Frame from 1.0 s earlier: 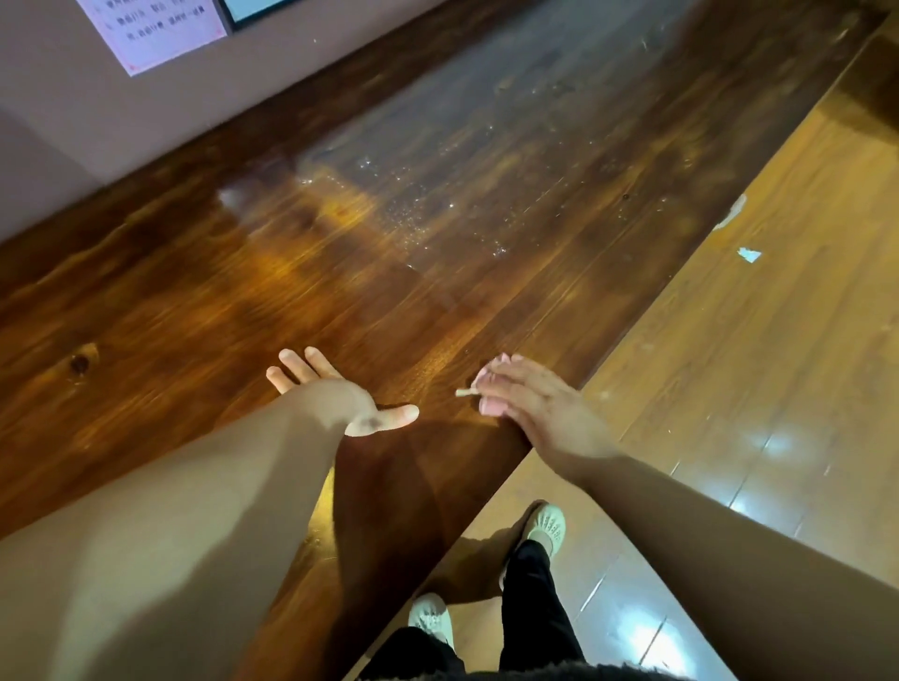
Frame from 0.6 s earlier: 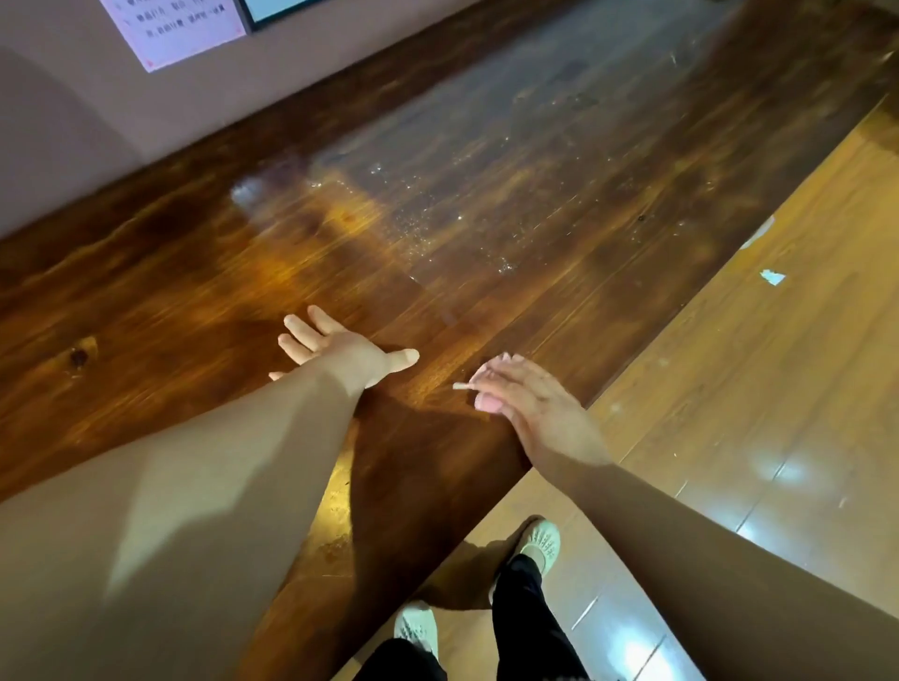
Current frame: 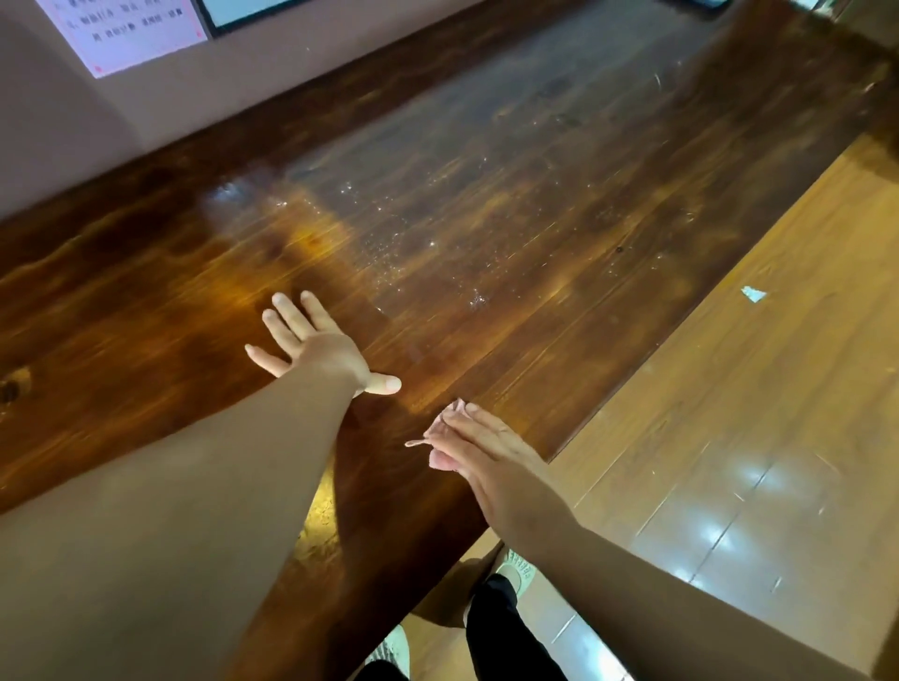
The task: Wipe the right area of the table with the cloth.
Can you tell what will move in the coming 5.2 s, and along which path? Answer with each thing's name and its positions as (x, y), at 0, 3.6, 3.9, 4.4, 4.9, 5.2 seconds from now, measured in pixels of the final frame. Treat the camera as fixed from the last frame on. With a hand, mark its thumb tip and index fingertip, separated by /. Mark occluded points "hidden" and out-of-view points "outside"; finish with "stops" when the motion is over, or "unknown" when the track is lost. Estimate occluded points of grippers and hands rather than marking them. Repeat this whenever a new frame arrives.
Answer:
small pink cloth: (445, 441) (441, 389) (416, 378) (398, 352) (364, 303) (370, 339)
left hand: (405, 390)/(295, 294) (408, 389)/(305, 312) stops
right hand: (454, 459)/(428, 427) (451, 400)/(426, 383) (433, 399)/(408, 374) (418, 369)/(389, 347) (376, 312)/(357, 306) (392, 351)/(365, 338)

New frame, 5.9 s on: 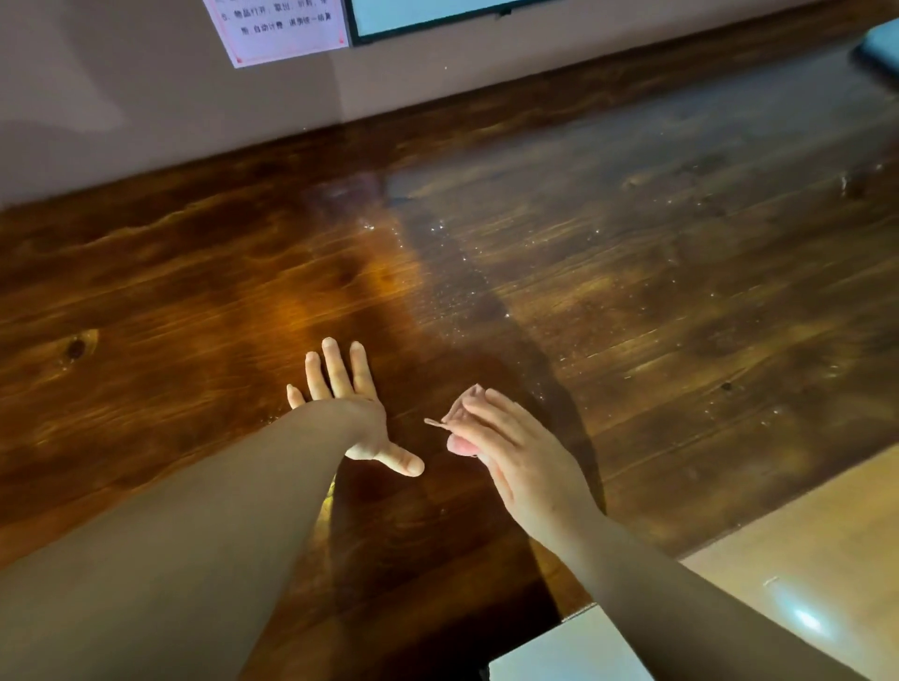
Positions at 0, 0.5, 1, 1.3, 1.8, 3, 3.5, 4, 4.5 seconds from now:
small pink cloth: (465, 425) (491, 406) (455, 360) (431, 382) (406, 338) (382, 308) (355, 250) (337, 231) (311, 244)
left hand: (429, 472)/(350, 348) (428, 471)/(349, 350) (426, 474)/(351, 350) (426, 474)/(348, 349) (425, 476)/(351, 348) (283, 246)/(254, 235) (285, 252)/(258, 242) stops
right hand: (478, 452)/(453, 419) (503, 425)/(481, 397) (467, 380)/(450, 356) (443, 403)/(422, 376) (419, 358)/(397, 331) (392, 325)/(374, 302) (364, 258)/(343, 241) (346, 239)/(329, 228) (327, 251)/(302, 239)

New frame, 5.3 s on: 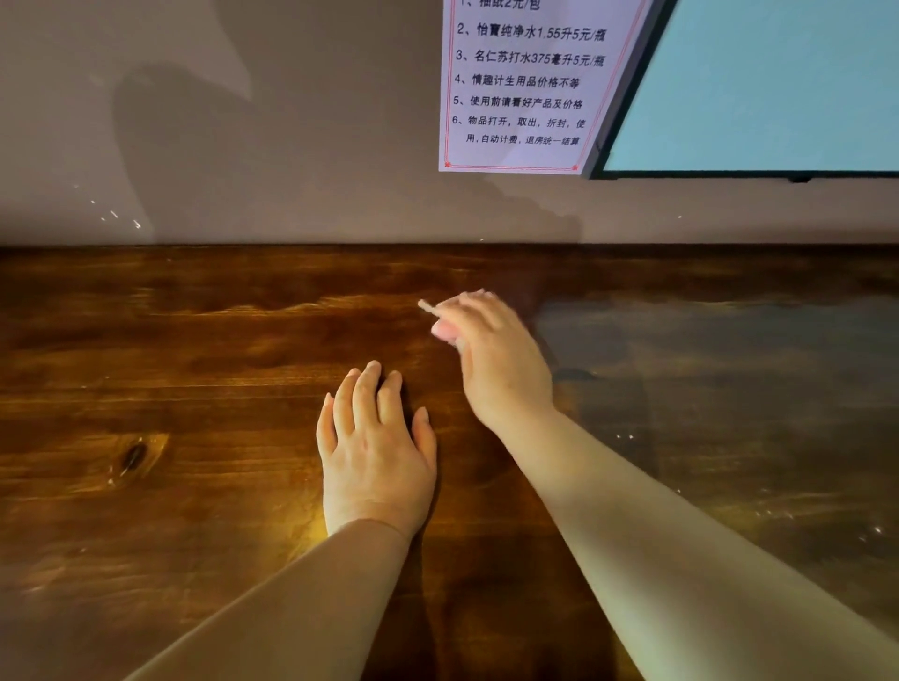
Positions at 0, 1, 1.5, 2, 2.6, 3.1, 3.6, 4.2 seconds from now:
small pink cloth: (449, 322) (544, 257) (569, 260) (554, 273) (602, 273) (574, 298) (527, 337) (563, 358)
right hand: (456, 332)/(440, 309) (546, 255)/(539, 246) (569, 257)/(565, 251) (559, 272)/(551, 259) (612, 274)/(603, 258) (579, 306)/(575, 286) (535, 352)/(529, 322) (576, 370)/(562, 343)

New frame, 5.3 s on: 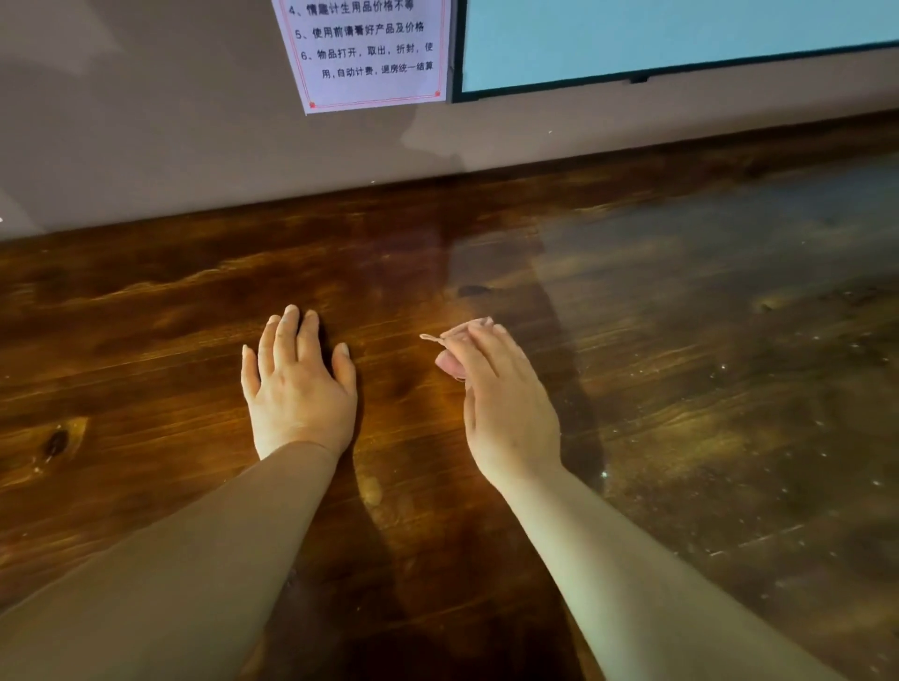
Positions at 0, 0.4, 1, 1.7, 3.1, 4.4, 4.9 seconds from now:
small pink cloth: (455, 352) (464, 362) (525, 350) (497, 455) (600, 474) (660, 571) (674, 642)
left hand: (335, 341)/(304, 311) (337, 341)/(304, 310) (336, 343)/(304, 312) (366, 353)/(326, 315) (501, 508)/(478, 456) (512, 512)/(478, 452) (585, 600)/(565, 532)
right hand: (466, 379)/(450, 338) (473, 392)/(461, 344) (547, 375)/(528, 336) (517, 487)/(487, 441) (619, 511)/(600, 459) (680, 608)/(659, 550) outside/(675, 624)

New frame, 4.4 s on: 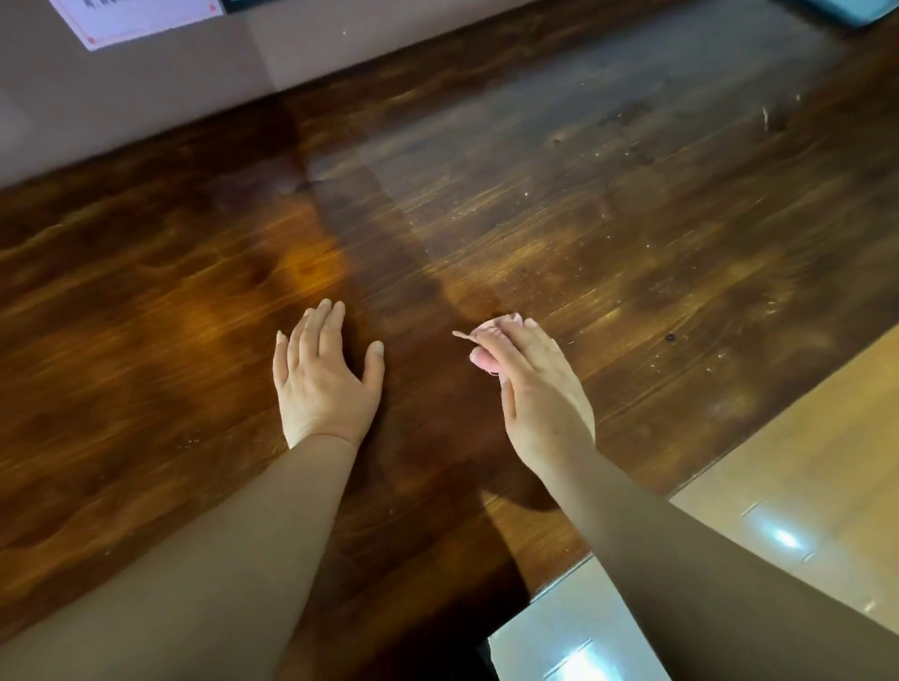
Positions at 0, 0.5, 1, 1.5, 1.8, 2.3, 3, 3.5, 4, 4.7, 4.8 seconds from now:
small pink cloth: (490, 347) (506, 389) (505, 465) (541, 466) (559, 494) (602, 475) (574, 446) (552, 430) (525, 389) (501, 371) (499, 381)
left hand: (367, 339)/(332, 304) (432, 379)/(411, 340) (449, 387)/(430, 348) stops
right hand: (509, 368)/(486, 332) (517, 420)/(504, 376) (518, 493)/(493, 454) (558, 493)/(532, 453) (576, 519)/(552, 476) (624, 500)/(593, 462) (579, 471)/(571, 430) (554, 450)/(547, 412) (530, 406)/(517, 376) (511, 393)/(497, 357) (510, 403)/(494, 369)

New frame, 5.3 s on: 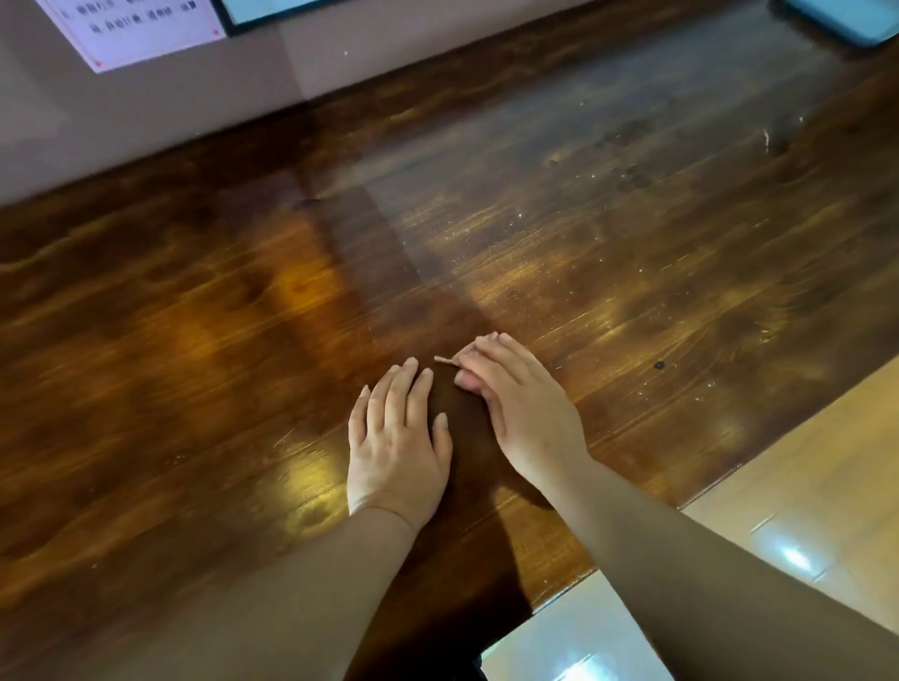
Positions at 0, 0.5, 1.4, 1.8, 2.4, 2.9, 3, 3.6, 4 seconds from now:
small pink cloth: (472, 366) (469, 314) (423, 284) (403, 261) (395, 285) (377, 255) (368, 223) (370, 214) (356, 189)
left hand: (436, 416)/(417, 377) (427, 397)/(420, 372) (361, 264)/(334, 242) stops
right hand: (482, 385)/(467, 357) (477, 326)/(464, 303) (432, 298)/(420, 277) (416, 270)/(397, 248) (412, 301)/(390, 274) (388, 260)/(372, 245) (375, 229)/(360, 217) (380, 219)/(362, 206) (361, 195)/(347, 182)

